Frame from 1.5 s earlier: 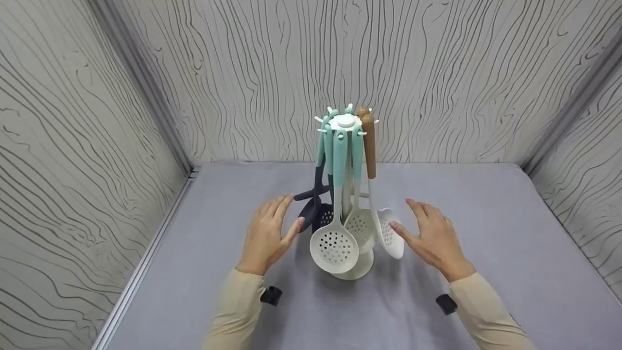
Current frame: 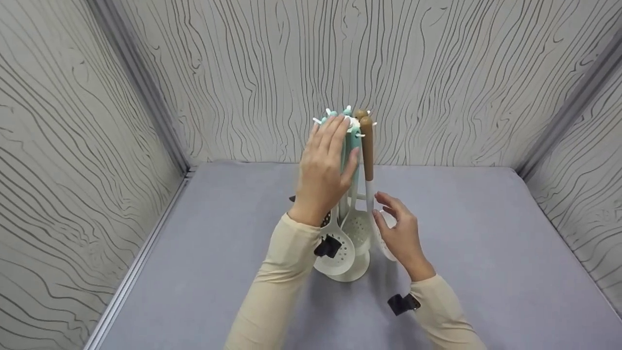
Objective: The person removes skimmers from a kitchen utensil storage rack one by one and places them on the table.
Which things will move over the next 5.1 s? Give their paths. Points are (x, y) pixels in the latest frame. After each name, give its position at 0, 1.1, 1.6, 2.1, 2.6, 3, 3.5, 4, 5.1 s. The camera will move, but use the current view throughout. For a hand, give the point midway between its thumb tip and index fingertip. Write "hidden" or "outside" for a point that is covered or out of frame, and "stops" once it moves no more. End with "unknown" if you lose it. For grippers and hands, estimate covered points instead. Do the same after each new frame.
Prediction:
white skimmer with wooden handle: (370, 197) (378, 199) (378, 199) (381, 196) (388, 204) (399, 215) (410, 222) (427, 227) (472, 241)
left hand: (360, 142) (373, 148) (371, 148) (368, 148) (368, 147) (375, 147) (372, 143) (368, 145) (367, 146)
right hand: (383, 209) (380, 212) (381, 212) (381, 211) (389, 219) (400, 228) (412, 235) (429, 240) (475, 253)

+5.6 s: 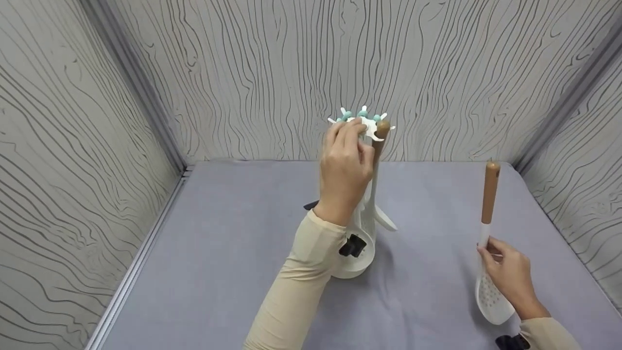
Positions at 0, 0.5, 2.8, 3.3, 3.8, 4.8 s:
white skimmer with wooden handle: (484, 241) (499, 247) hidden hidden (511, 260) (514, 266)
right hand: (488, 252) (504, 258) unknown

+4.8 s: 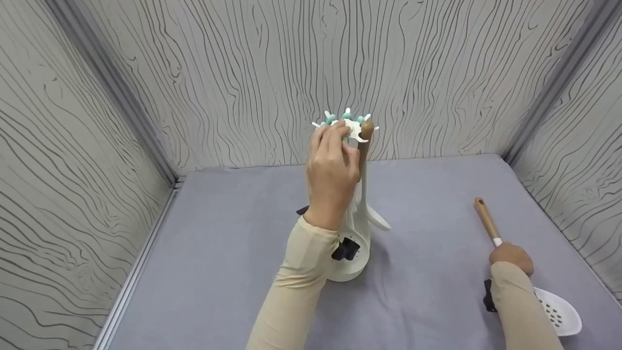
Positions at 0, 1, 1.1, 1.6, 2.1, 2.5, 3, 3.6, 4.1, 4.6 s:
right hand: (511, 265) (506, 260) (503, 255) (458, 240) (436, 236) (417, 236) (402, 233) (387, 229) (374, 229) (366, 221)

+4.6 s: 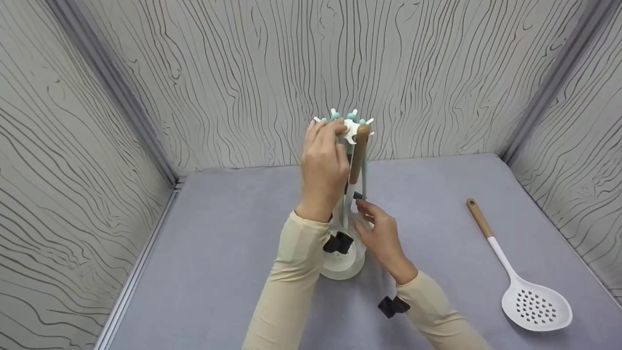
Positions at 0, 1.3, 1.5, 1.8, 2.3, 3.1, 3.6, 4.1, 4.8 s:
white skimmer with wooden handle: (350, 198) (351, 207) (352, 210) (351, 212) (353, 210) (364, 222) (372, 241) (382, 255) (403, 257)
right hand: (363, 219) (355, 220) (356, 224) (356, 227) (356, 226) (363, 238) (371, 256) (382, 267) (402, 271)

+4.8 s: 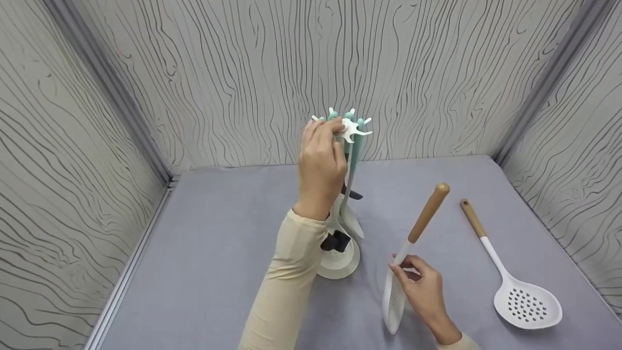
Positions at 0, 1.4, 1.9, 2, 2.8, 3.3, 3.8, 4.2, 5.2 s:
white skimmer with wooden handle: (401, 256) (432, 247) (442, 246) (444, 247) (447, 244) stops
right hand: (397, 270) (431, 263) (441, 263) (443, 263) (446, 261) (452, 260) (458, 258) stops

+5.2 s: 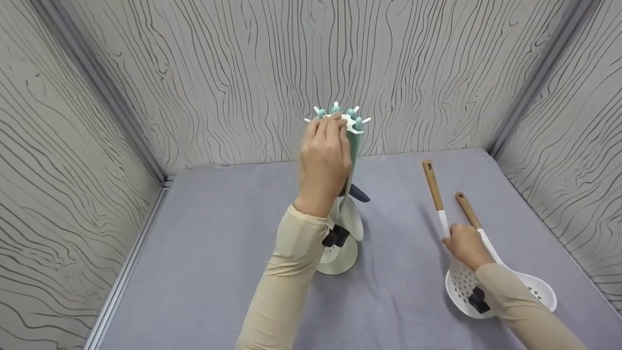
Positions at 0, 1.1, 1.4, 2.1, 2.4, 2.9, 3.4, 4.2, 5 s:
white skimmer with wooden handle: (447, 234) (449, 242) (449, 245) (452, 246) stops

